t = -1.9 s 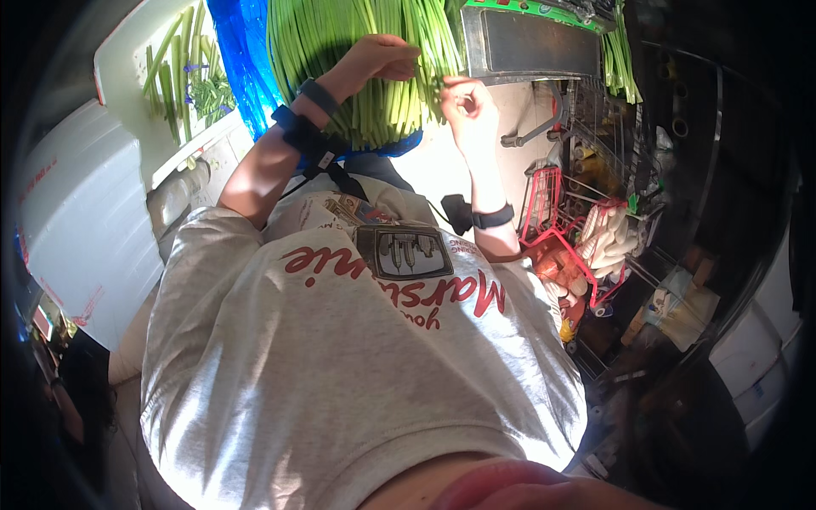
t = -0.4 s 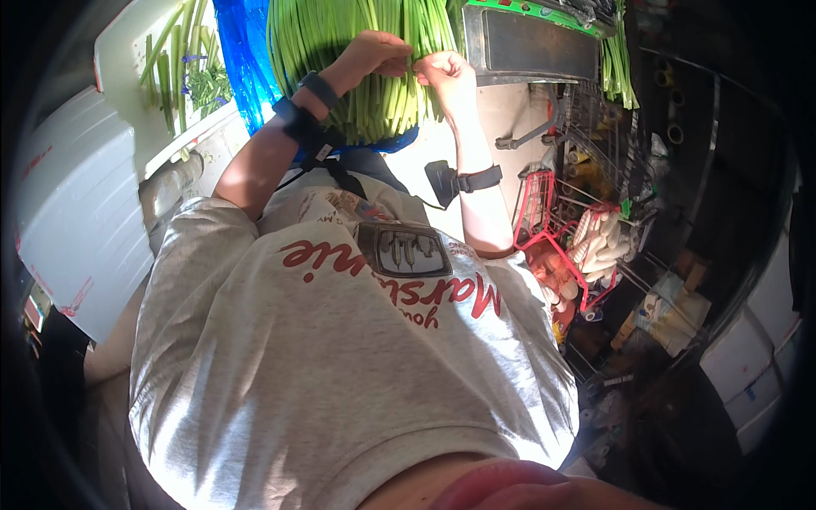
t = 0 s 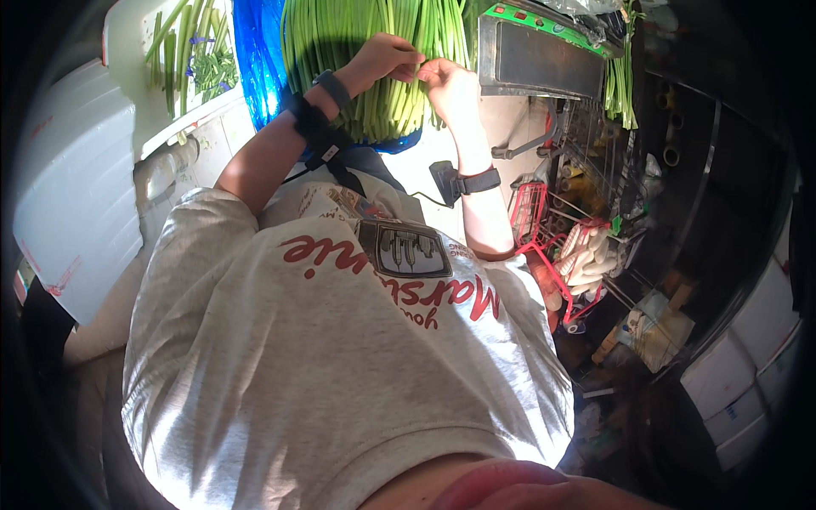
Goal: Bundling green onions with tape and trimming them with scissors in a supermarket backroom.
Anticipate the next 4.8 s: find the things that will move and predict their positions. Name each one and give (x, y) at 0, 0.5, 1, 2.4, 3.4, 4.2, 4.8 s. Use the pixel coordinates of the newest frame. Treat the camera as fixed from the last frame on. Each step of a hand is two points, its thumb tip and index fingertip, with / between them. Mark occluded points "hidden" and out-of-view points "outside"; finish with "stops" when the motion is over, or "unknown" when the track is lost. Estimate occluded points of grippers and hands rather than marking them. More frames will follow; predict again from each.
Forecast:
left hand: (421, 54)/(418, 61) (423, 53)/(420, 62) (423, 56)/(418, 63) (417, 55)/(404, 47) (418, 64)/(417, 66) (422, 63)/(421, 66) (434, 65)/(442, 65)
right hand: (426, 71)/(428, 71) (432, 75)/(432, 73) (424, 76)/(425, 72) (455, 91)/(450, 85) (430, 87)/(438, 86) (428, 92)/(436, 91) (477, 96)/(481, 82)

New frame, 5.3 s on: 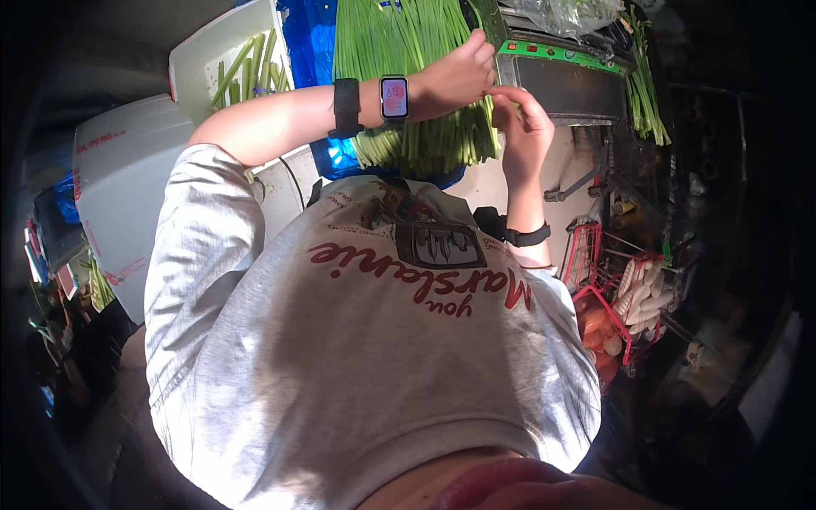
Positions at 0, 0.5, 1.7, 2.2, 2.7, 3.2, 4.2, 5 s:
left hand: (471, 82)/(470, 72) (468, 78)/(467, 66) (350, 78)/(353, 81) (271, 91)/(277, 87) (425, 58)/(427, 57) (431, 71)/(425, 60) (417, 69)/(420, 69) (437, 127)/(442, 126)
right hand: (494, 99)/(492, 90) (433, 102)/(435, 89) (332, 64)/(327, 63) (271, 63)/(272, 46) (449, 84)/(470, 77) (431, 89)/(446, 80) (473, 97)/(468, 89) (448, 125)/(452, 122)

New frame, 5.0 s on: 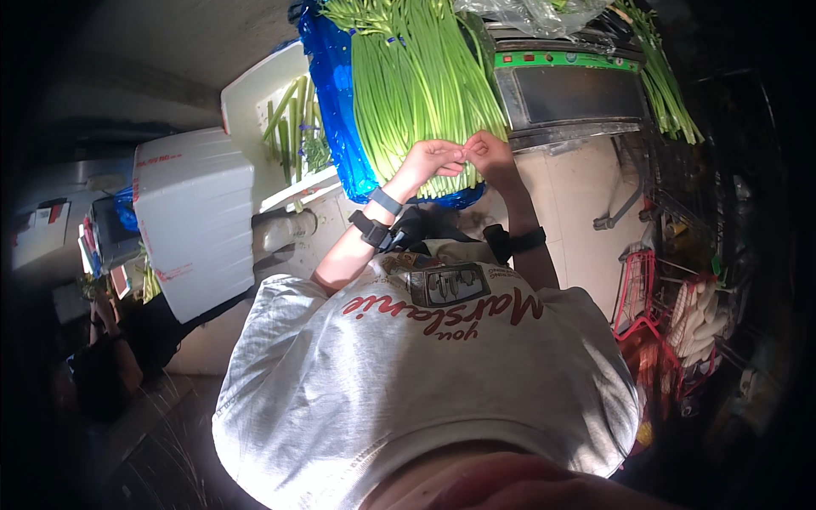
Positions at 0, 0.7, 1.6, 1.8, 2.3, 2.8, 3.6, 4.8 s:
bunch of green onions: hidden hidden (454, 93) (459, 99) (463, 108) (472, 93) outside (428, 107)
left hand: (454, 151)/(460, 150) (289, 136)/(293, 139) (458, 107)/(466, 122) (461, 103)/(472, 120) (472, 103)/(473, 111) (484, 112)/(487, 119) outside (453, 143)/(453, 151)
right hand: (466, 149)/(470, 146) (450, 129)/(458, 118) (474, 115)/(463, 118) (474, 128)/(462, 125) (488, 155)/(480, 148) (480, 124)/(479, 106) (470, 134)/(468, 126) (524, 288)/(522, 288)

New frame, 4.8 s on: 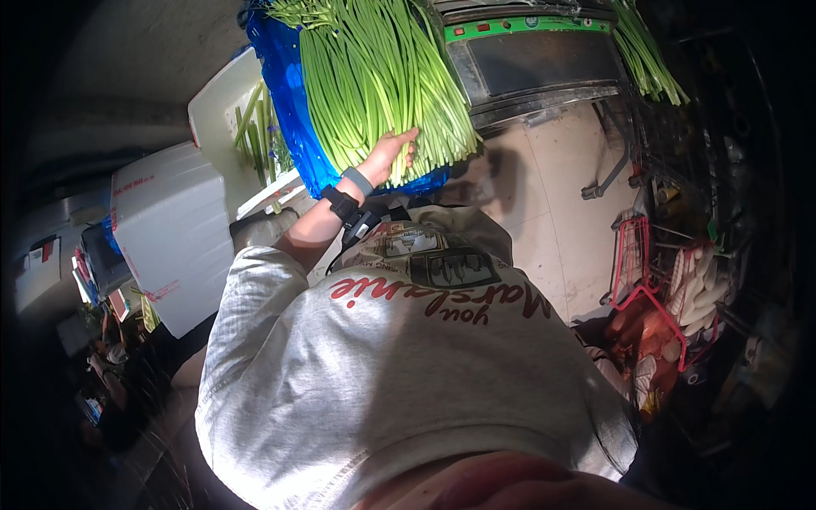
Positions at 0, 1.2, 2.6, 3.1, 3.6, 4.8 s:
bunch of green onions: (386, 96) (390, 95) (388, 86) (326, 12) (396, 82) (409, 76)
left hand: (417, 130)/(418, 137) (414, 127)/(413, 136) (410, 115)/(404, 131) (350, 11)/(351, 28) (414, 118)/(420, 127) (428, 106)/(439, 111)
right hand: (513, 268)/(511, 268) (512, 274)/(510, 276) (517, 278)/(514, 283) (470, 114)/(467, 112) (422, 122)/(424, 112) (412, 101)/(438, 70)

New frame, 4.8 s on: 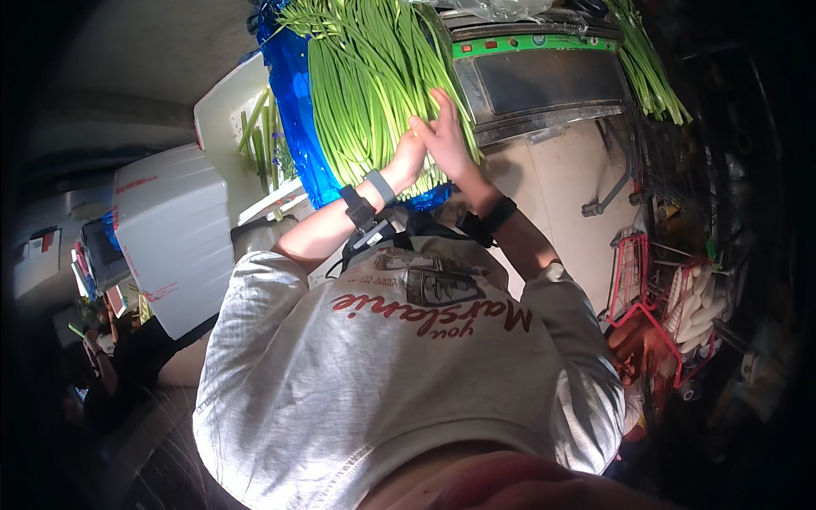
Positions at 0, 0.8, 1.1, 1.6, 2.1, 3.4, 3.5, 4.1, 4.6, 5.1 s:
bunch of green onions: (411, 89) (350, 69) (349, 101) (369, 123) (373, 124) (370, 125) (371, 124) (407, 114) (442, 126) (392, 139)
left hand: (429, 121)/(439, 126) (342, 35)/(343, 66) (322, 68)/(319, 89) (353, 124)/(353, 143) (441, 146)/(443, 131) (449, 154)/(443, 137) (437, 151)/(437, 139) (471, 144)/(478, 134) (513, 151)/(509, 144) (442, 131)/(437, 125)
right hand: (413, 116)/(440, 85) (446, 151)/(450, 144) (452, 156)/(455, 156) (469, 144)/(460, 149) (465, 139)/(461, 146) (470, 133)/(464, 149) (474, 140)/(466, 157) (501, 170)/(508, 170) (533, 165)/(544, 163) (504, 112)/(486, 112)

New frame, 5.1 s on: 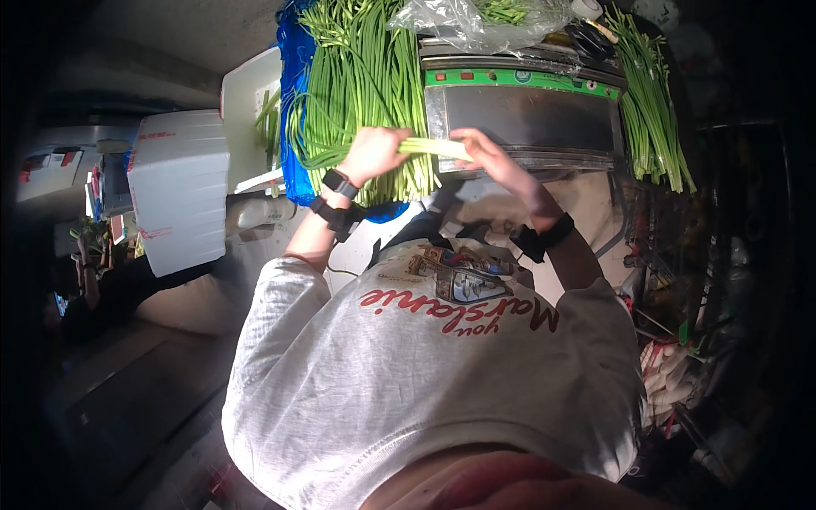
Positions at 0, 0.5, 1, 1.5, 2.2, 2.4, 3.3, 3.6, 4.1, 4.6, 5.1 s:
bunch of green onions: (357, 145) (279, 129) (159, 237) (165, 217) (164, 251) (155, 242) (229, 107) (249, 50) (231, 19) (277, 55) (318, 86)
roll of clear tape: (587, 8) (587, 8) (587, 8) (587, 8) (587, 8) (587, 8) (587, 8) outside (350, 10) (376, 79) (477, 149)
left hand: (407, 146)/(405, 140) (311, 124)/(311, 108) (177, 239)/(171, 219) (185, 225)/(183, 214) (209, 247)/(206, 236) (194, 246)/(191, 234) (283, 87)/(271, 76) (318, 18)/(300, 29) outside (323, 40)/(323, 33) (382, 91)/(371, 75)
right hand: (463, 140)/(452, 137) (346, 107)/(349, 109) (173, 238)/(179, 232) (192, 229)/(195, 226) (192, 247)/(201, 244) (175, 244)/(180, 244) outside outside (320, 15)/(333, 4) (339, 80)/(358, 75) (458, 89)/(475, 84)

